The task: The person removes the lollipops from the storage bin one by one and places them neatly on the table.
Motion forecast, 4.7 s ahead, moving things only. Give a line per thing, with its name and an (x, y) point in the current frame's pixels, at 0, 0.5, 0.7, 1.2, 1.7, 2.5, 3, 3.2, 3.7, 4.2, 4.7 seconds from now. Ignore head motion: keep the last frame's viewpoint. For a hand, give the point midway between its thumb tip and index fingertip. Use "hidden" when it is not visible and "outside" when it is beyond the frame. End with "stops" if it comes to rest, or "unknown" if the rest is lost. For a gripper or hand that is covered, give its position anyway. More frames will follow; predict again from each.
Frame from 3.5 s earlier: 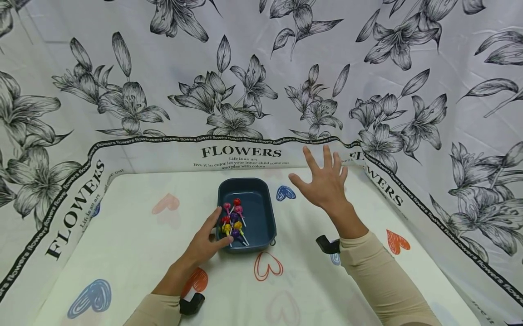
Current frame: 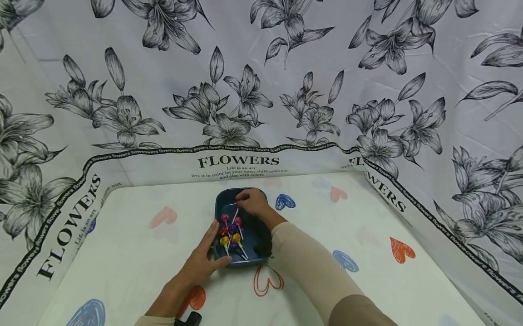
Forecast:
red lollipop: (239, 206) (251, 185) (263, 179) (286, 177) (291, 192) (287, 210) stops
right hand: (230, 201) (243, 181) (256, 174) (279, 173) (284, 189) (280, 207) (285, 195) (286, 184) (277, 162) (251, 160) (235, 169)

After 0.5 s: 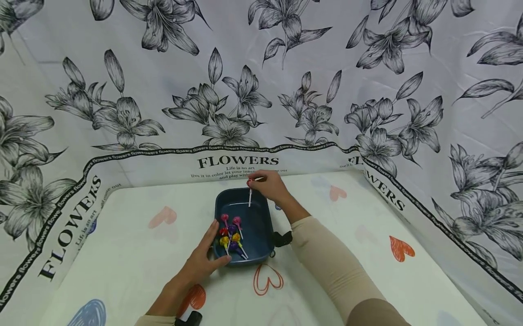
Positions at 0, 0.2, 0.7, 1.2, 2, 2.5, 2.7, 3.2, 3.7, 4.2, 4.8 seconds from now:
red lollipop: (250, 185) (262, 178) (284, 176) (290, 191) (287, 209) stops
right hand: (243, 181) (255, 174) (278, 173) (283, 188) (279, 207) (284, 195) (286, 183) (275, 162) (250, 160) (234, 169) (225, 194)

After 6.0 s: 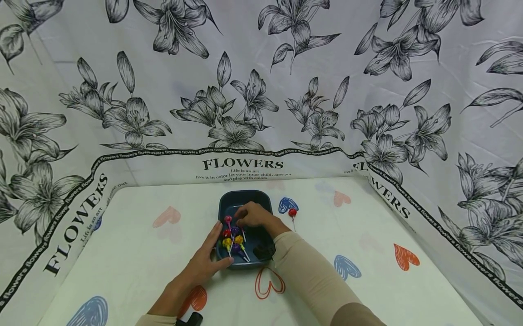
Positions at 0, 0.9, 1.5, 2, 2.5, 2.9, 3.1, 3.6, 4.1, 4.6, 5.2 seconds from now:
pink lollipop: (240, 224) (243, 205) (249, 188) (265, 187) (286, 184) (302, 189) (306, 193) (307, 205) (305, 212) stops
right hand: (229, 223) (232, 202) (239, 189) (255, 185) (281, 183) (296, 188) (300, 190) (300, 202) (299, 209) (297, 209) (302, 200)

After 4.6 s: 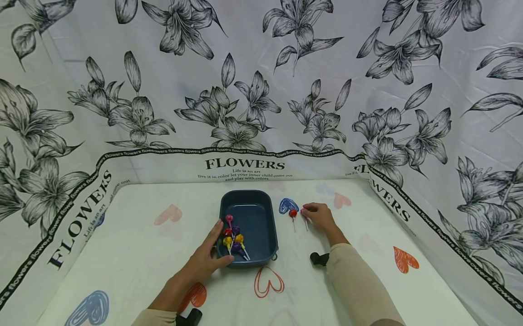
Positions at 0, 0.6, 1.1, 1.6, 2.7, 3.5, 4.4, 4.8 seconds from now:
right hand: (298, 210) (303, 200) (306, 175) (280, 163) (234, 184) (224, 206) (219, 217) (221, 219)

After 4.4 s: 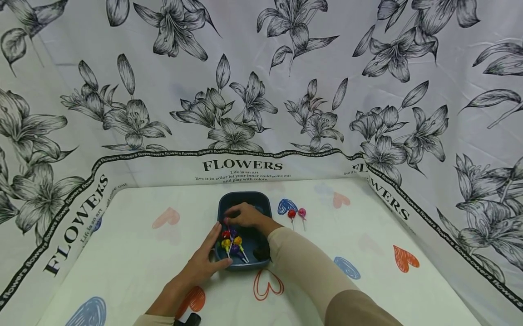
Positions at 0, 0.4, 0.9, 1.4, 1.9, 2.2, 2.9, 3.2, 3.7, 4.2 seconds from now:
pink lollipop: (227, 222) (227, 222) (230, 215) (232, 202) (239, 189) (244, 187) (276, 182) (287, 185) (309, 185) (316, 191)
right hand: (217, 219) (219, 221) (222, 215) (226, 198) (233, 185) (239, 183) (272, 178) (283, 182) (305, 182) (313, 188)

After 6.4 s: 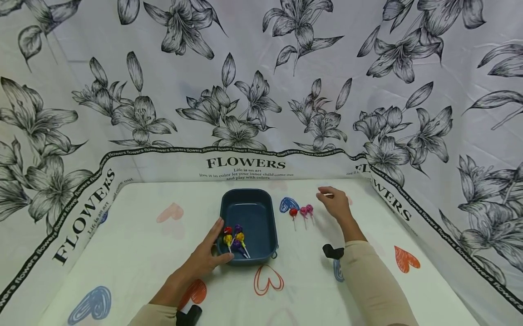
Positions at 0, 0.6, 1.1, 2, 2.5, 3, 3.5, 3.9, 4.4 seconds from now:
purple lollipop: (238, 229) (238, 229) (238, 229) (236, 230) (238, 221) (248, 197) (284, 182) (306, 181) (322, 189)
right hand: (313, 192) (284, 179) (239, 201) (227, 227) (228, 217) (240, 193) (277, 177) (302, 177) (317, 185)

